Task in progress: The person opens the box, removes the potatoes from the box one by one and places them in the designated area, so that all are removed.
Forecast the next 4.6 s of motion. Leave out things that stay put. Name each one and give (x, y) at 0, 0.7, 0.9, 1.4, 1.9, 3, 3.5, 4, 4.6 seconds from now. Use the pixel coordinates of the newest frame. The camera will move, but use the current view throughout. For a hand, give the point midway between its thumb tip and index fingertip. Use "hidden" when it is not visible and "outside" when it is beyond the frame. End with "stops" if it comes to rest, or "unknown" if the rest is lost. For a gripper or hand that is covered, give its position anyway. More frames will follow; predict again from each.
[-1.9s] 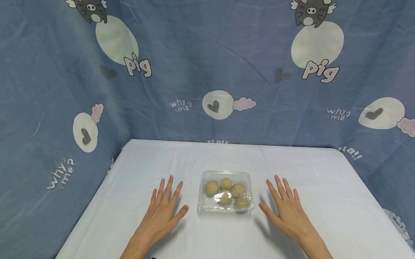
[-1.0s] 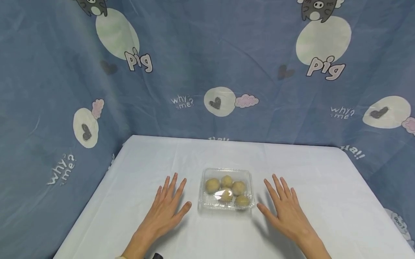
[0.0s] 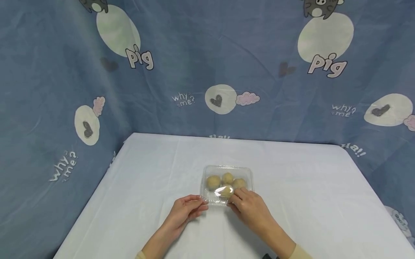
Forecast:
right hand: (223, 203) (224, 199) (225, 200) (225, 201) (225, 200) (232, 184) (232, 180) (242, 186) (234, 194)

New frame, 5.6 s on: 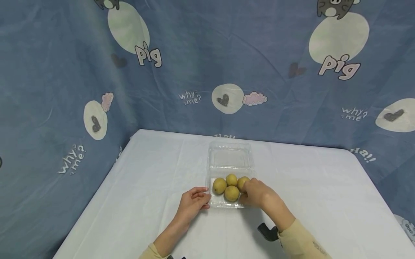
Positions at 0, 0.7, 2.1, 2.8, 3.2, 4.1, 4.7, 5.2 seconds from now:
small yellow potato: hidden (241, 195) (242, 195) (243, 194) (243, 193) (245, 191) (251, 190) (255, 191)
right hand: (239, 200) (233, 197) (231, 195) (232, 192) (233, 191) (235, 189) (240, 187) (244, 188)

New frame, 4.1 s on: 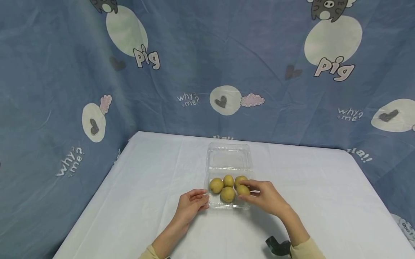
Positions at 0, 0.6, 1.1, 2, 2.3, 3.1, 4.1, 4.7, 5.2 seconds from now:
small yellow potato: (243, 191) (249, 190) (253, 191) (258, 189) (260, 188) (264, 187) (270, 192) (272, 193) (275, 194)
right hand: (233, 190) (239, 188) (242, 189) (247, 187) (249, 186) (254, 186) (261, 189) (263, 190) (265, 190)

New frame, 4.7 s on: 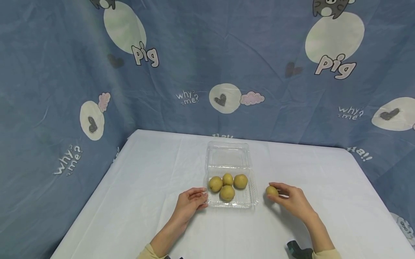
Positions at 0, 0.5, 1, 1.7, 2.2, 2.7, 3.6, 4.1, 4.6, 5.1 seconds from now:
small yellow potato: (272, 192) (274, 193) (276, 192) (279, 191) (281, 190) stops
right hand: (262, 189) (264, 189) (266, 189) (269, 187) (272, 186) (275, 186) (276, 185) (278, 185) (278, 186) (280, 190)

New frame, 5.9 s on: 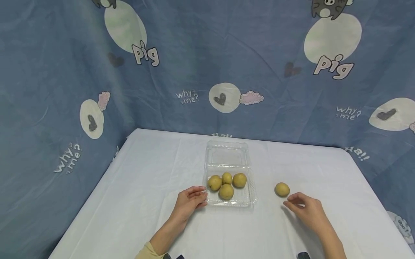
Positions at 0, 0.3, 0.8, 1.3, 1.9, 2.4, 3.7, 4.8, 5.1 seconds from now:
right hand: (279, 201) (273, 203) (257, 197) (247, 193) (235, 193) (228, 191) (221, 190) stops

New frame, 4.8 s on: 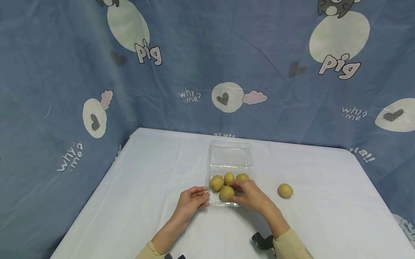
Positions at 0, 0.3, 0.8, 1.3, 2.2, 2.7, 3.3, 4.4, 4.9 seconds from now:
round yellow potato: (227, 194) (227, 193) (229, 192) (231, 193) (233, 191) (236, 191) (240, 191) (253, 194) (260, 195)
right hand: (221, 192) (221, 192) (223, 192) (223, 190) (226, 190) (228, 189) (234, 189) (246, 192) (252, 194)

